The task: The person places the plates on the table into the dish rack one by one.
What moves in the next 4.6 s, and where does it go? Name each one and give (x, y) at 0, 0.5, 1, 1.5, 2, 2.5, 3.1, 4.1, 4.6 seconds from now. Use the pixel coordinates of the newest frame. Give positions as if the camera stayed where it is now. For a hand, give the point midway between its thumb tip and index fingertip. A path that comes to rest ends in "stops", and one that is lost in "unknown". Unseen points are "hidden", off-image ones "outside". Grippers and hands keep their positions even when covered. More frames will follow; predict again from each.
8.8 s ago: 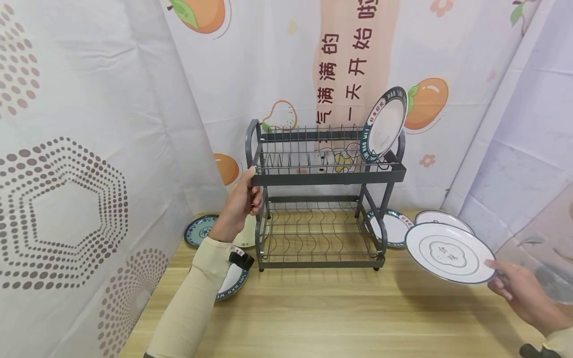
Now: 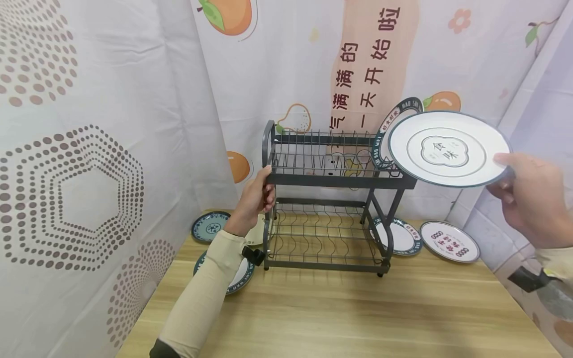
white plate with dark flower-shaped emblem: (447, 149) (444, 133) (429, 124) (413, 120) (401, 115) (388, 127) (379, 131) stops
right hand: (495, 156) (489, 141) (476, 133) (464, 131) (441, 122) (416, 131) (403, 135) (401, 143) (400, 147)

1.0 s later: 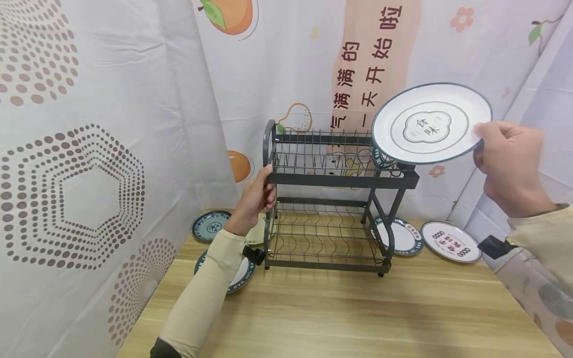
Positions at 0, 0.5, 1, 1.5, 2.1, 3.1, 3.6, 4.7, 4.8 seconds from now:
white plate with dark flower-shaped emblem: (431, 123) (414, 119) (403, 115) (390, 127) (380, 130) (382, 132) stops
right hand: (478, 133) (466, 131) (442, 121) (418, 131) (405, 135) (402, 143) (401, 146) (439, 169) (443, 174)

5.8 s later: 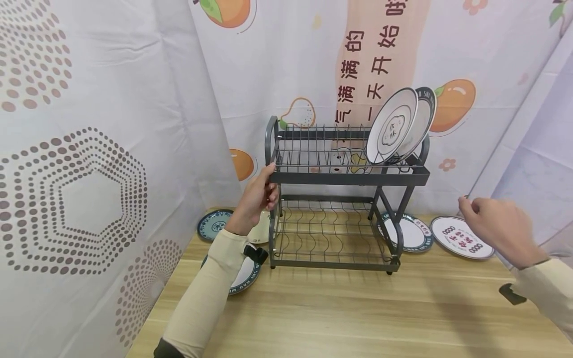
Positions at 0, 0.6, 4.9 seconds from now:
right hand: (474, 211) (484, 227) unknown

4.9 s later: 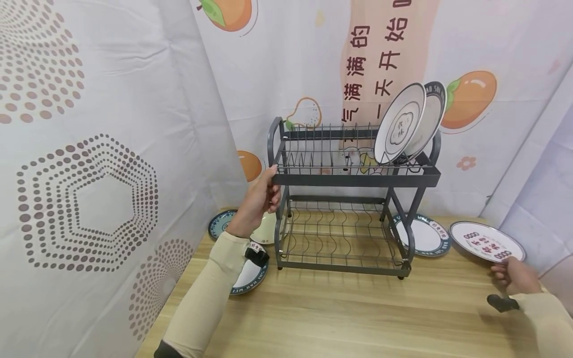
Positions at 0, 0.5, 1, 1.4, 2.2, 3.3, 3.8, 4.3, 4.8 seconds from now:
white plate with red Chinese characters: hidden hidden (499, 238) (496, 239) (493, 240) (497, 237) (503, 236) (507, 233) (509, 231)

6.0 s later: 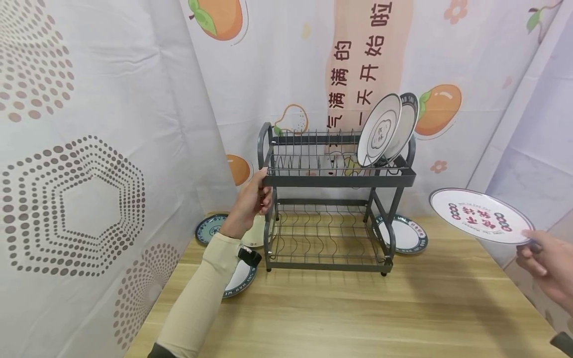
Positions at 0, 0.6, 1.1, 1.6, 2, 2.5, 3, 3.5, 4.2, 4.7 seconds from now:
white plate with red Chinese characters: (482, 217) (484, 209) (488, 204) (491, 200) (491, 197) (489, 189) (489, 178) (489, 165) (473, 148) (461, 137)
right hand: (523, 234) (528, 228) (531, 220) (534, 214) (536, 212) (536, 204) (539, 191) (546, 175) unknown

